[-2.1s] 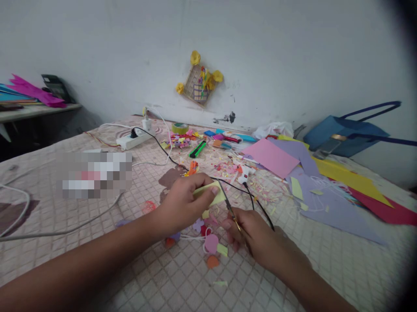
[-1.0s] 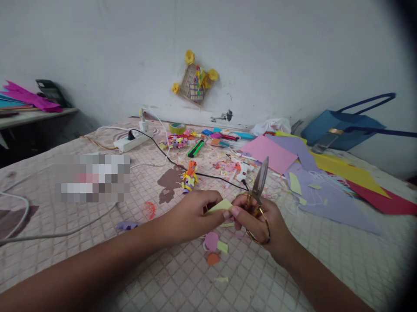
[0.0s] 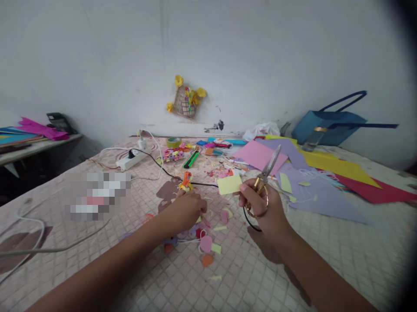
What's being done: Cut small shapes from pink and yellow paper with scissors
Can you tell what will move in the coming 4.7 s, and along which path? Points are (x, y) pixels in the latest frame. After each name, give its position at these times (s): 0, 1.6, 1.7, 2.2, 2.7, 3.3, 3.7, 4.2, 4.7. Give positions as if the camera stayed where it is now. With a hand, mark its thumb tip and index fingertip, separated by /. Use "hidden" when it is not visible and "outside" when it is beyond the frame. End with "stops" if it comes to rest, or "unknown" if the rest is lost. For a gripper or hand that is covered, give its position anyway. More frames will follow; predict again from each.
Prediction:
gold-handled scissors: (263, 179) (277, 192) (283, 190) (268, 178) (241, 178) (233, 183) (231, 186) (235, 186) (236, 185)
small pale yellow paper rectangle: (229, 185) (236, 184) (241, 182) (232, 177) (214, 178) (206, 190) (204, 192) (206, 194) (206, 195)
pink paper circle with yellow tab: (207, 244) (213, 247) (222, 225) (203, 182) (204, 186) (205, 190) (204, 191) (208, 194) (208, 194)
purple dotted paper strip with strings: (126, 237) (126, 237) (167, 238) (188, 217) (191, 218) (195, 219) stops
left hand: (199, 211)/(205, 217) (212, 245)/(213, 244) (220, 227)/(217, 224) (203, 181)/(197, 183) unknown
right hand: (241, 186)/(241, 194) (246, 189)/(245, 200) (251, 186)/(249, 196) (241, 180)/(240, 189) (220, 183)/(221, 188) (214, 196)/(216, 201) (213, 197)/(218, 201) (215, 196)/(219, 196) (214, 199)/(221, 199)

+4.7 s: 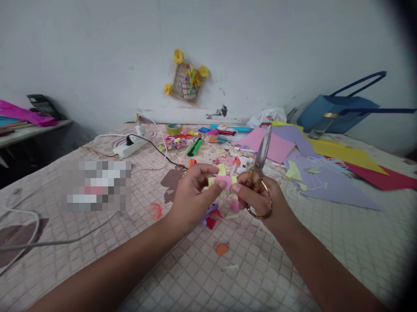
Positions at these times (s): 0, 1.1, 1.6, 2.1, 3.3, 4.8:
gold-handled scissors: (257, 172) (255, 175) (255, 177) (254, 176) (256, 177) (222, 198)
small pale yellow paper rectangle: (221, 183) (223, 189) (223, 189) (223, 190) (224, 191) (203, 175)
pink paper circle with yellow tab: (223, 181) (226, 186) (227, 187) (227, 187) (225, 186) (206, 171)
left hand: (226, 182)/(217, 172) (229, 187)/(229, 187) (229, 186)/(227, 188) (228, 185)/(226, 188) (229, 187)/(224, 196) (211, 169)/(204, 181)
right hand: (231, 186)/(237, 187) (231, 187)/(231, 191) (230, 191)/(233, 192) (229, 189)/(232, 193) (234, 185)/(236, 193) (212, 208)/(216, 212)

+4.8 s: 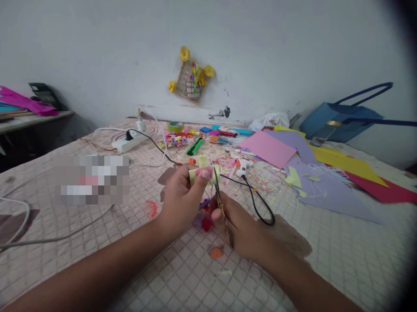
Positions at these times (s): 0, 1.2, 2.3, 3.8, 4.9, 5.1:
purple dotted paper strip with strings: (204, 207) (201, 213) (192, 220) stops
right hand: (208, 210)/(212, 214) (206, 207)/(215, 218) (221, 209)/(224, 223) (218, 211)/(223, 222) (223, 212)/(224, 218) (220, 213)/(223, 219)

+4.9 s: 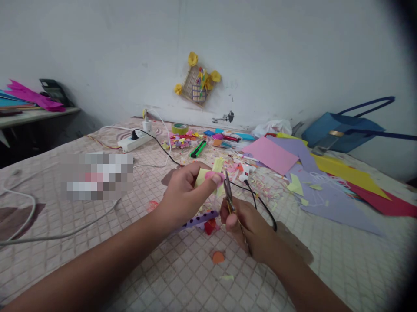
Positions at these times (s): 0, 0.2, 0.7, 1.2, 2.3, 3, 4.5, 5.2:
gold-handled scissors: (231, 203) (229, 203) (261, 192) (258, 194) (254, 195) (248, 193) (230, 201) (232, 199)
small pale yellow paper rectangle: (205, 179) (205, 178) (214, 186) (221, 194) (223, 205) (211, 183) (211, 175) (213, 176)
pink paper circle with yellow tab: (215, 177) (215, 177) (223, 186) (231, 195) (229, 201) (219, 179) (217, 176) (220, 180)
purple dotted paper strip with strings: (197, 221) (198, 220) (200, 227) (211, 225) (202, 228) (196, 228) (201, 223) (201, 223)
left hand: (221, 176)/(213, 186) (219, 175)/(213, 185) (228, 186)/(218, 196) (236, 199)/(229, 205) (233, 200)/(223, 208) (221, 180)/(213, 187) (221, 175)/(216, 182) (223, 178)/(215, 187)
right hand: (230, 216)/(228, 222) (226, 216)/(227, 223) (232, 202)/(231, 204) (230, 200)/(237, 210) (230, 205)/(238, 212) (230, 202)/(234, 210) (221, 212)/(228, 220) (225, 210)/(230, 221)

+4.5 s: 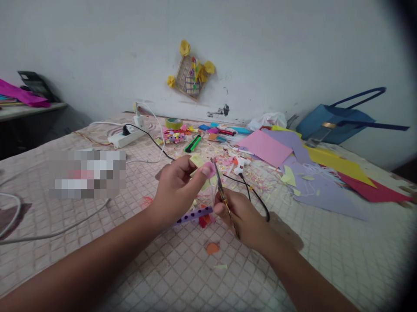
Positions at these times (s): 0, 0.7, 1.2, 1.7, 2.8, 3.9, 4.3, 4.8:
gold-handled scissors: (222, 193) (224, 192) (223, 192) (224, 191) (244, 180) (234, 187) stops
small pale yellow paper rectangle: (203, 168) (204, 169) (205, 168) hidden (209, 191) (210, 192) (209, 192) (194, 172)
pink paper circle with yellow tab: (208, 169) (212, 173) (211, 173) hidden (216, 184) (216, 184) (214, 184) (203, 172)
purple dotted paper strip with strings: (192, 216) (193, 216) (186, 219) hidden (183, 227) (183, 227) (183, 228) (182, 223)
right hand: (212, 204)/(221, 212) (216, 202)/(222, 213) (217, 202)/(224, 213) (217, 203)/(224, 214) (223, 189)/(226, 198) (213, 208)/(222, 205) (218, 197)/(222, 200) (221, 200)/(231, 206)

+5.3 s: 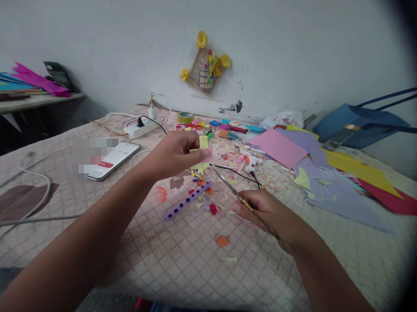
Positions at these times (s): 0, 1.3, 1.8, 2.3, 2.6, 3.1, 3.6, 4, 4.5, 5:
gold-handled scissors: (236, 193) (233, 198) (234, 198) (234, 198) (233, 197) (234, 197) (234, 197) (234, 198) (232, 205) (231, 207)
small pale yellow paper rectangle: hidden (202, 171) (202, 173) (202, 173) (202, 174) (201, 177) (201, 178) (200, 178) (199, 187) (198, 192)
pink paper circle with yellow tab: hidden (209, 166) (208, 167) (209, 168) (209, 168) (209, 170) (210, 170) (209, 170) (209, 182) (209, 187)
right hand: (230, 209)/(247, 218) (228, 211)/(247, 219) (229, 212)/(247, 218) (227, 212)/(246, 218) (229, 211)/(248, 218) (230, 211)/(249, 216) (229, 210)/(248, 217) (228, 212)/(247, 216) (229, 220)/(250, 224) (227, 223)/(248, 227)

